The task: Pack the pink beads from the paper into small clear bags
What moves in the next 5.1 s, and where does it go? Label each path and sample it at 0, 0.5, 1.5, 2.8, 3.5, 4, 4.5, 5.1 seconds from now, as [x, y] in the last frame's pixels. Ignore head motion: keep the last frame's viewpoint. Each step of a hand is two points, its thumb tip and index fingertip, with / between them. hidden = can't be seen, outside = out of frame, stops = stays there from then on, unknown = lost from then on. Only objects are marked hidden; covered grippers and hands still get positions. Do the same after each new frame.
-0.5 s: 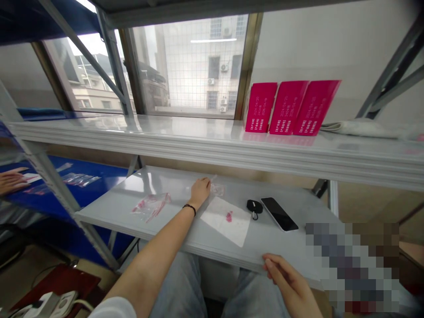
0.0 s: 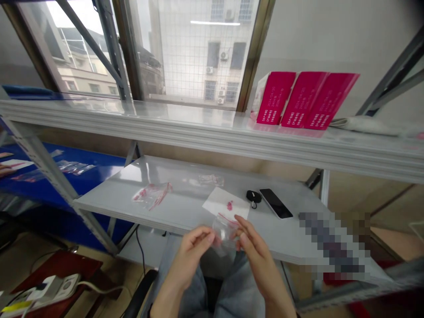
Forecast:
small clear zip bag: [224, 235] [215, 255] [212, 250] [209, 267] [210, 269] [210, 249] [214, 202] [216, 205]
left hand: [213, 233]/[218, 240] [211, 244]/[216, 242] [208, 250]/[213, 253] [224, 302]/[222, 254] [222, 299]/[224, 252] [211, 264]/[216, 237] [220, 209]/[217, 193] [222, 211]/[220, 197]
right hand: [242, 234]/[237, 223] [222, 246]/[219, 239] [215, 253]/[209, 251] [225, 282]/[218, 293] [227, 285]/[228, 297] [236, 258]/[226, 246] [235, 203]/[231, 201] [234, 198]/[232, 199]

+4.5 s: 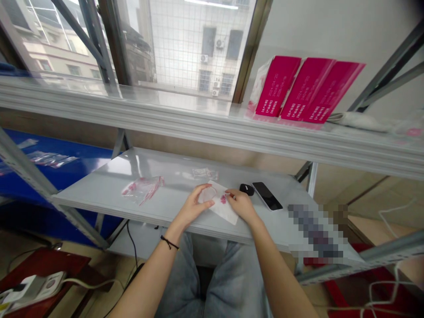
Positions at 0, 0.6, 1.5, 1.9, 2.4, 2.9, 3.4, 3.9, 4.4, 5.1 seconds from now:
right hand: [228, 195]/[224, 194] [227, 191]/[226, 192] [229, 197]/[222, 197] [230, 197]/[223, 195] [229, 198]/[226, 198] [228, 198]/[224, 200] [228, 198]/[225, 200] [229, 197]/[227, 199] [213, 192]/[210, 195] [213, 193]/[206, 193]

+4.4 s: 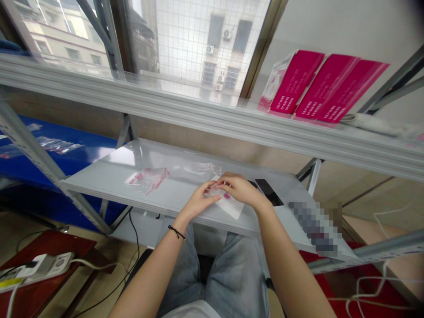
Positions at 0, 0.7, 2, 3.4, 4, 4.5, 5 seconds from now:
small clear zip bag: [213, 191] [213, 192] [213, 190] [210, 196] [216, 219] [215, 229] [225, 235]
left hand: [221, 197]/[219, 185] [221, 197]/[220, 185] [221, 197]/[219, 185] [214, 199]/[209, 185] [224, 220]/[219, 206] [207, 212]/[212, 211] [220, 221]/[223, 226]
right hand: [219, 185]/[216, 188] [219, 186]/[212, 186] [222, 183]/[218, 184] [226, 197]/[223, 191] [226, 219]/[223, 226] [232, 231]/[228, 233] [231, 230]/[229, 229]

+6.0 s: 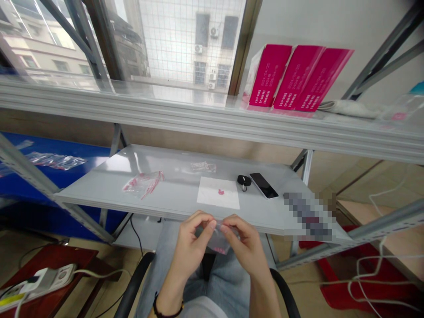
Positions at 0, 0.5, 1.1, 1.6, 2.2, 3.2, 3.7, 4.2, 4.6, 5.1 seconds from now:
small clear zip bag: [219, 238] [217, 240] [211, 239] [181, 223] [148, 174] [149, 179] stops
small clear zip bag: hidden hidden hidden hidden hidden [207, 168] [206, 168] [210, 177] [206, 226] [211, 215]
left hand: [216, 223]/[218, 229] [219, 227]/[217, 234] [208, 222]/[210, 237] [175, 203]/[177, 213] [156, 164]/[156, 167] [204, 172]/[203, 167] [204, 170]/[203, 166] [202, 178]/[206, 181] [201, 221]/[201, 228] [207, 212]/[206, 215]
right hand: [223, 227]/[221, 233] [222, 231]/[224, 240] [222, 230]/[221, 235] [223, 229]/[220, 230] [234, 228]/[231, 215] [248, 230]/[244, 224] [244, 229]/[239, 224] [243, 215]/[239, 205] [216, 223]/[211, 227] [215, 213]/[215, 218]

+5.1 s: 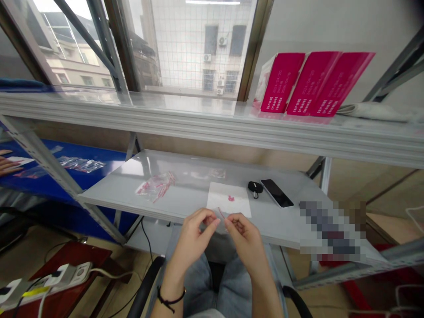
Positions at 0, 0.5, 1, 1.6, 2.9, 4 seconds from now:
small clear zip bag: [221, 223] [220, 225] [223, 231] [225, 230] [217, 198] [217, 199]
left hand: [218, 219]/[217, 223] [219, 217]/[218, 227] [216, 232]/[216, 236] [220, 233]/[222, 236] [223, 204]/[220, 189] [224, 208]/[223, 192]
right hand: [226, 221]/[226, 226] [220, 224]/[223, 231] [227, 226]/[227, 231] [228, 225]/[222, 228] [235, 200]/[231, 196] [235, 199]/[233, 202]

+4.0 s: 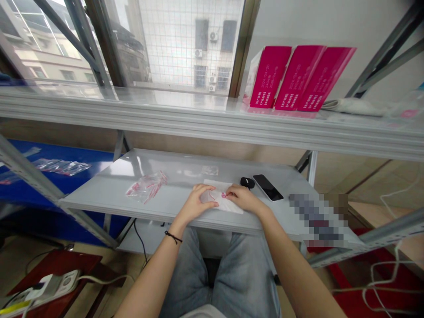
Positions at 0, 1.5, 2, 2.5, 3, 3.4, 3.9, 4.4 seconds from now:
left hand: [217, 205]/[215, 189] [214, 198]/[212, 187] stops

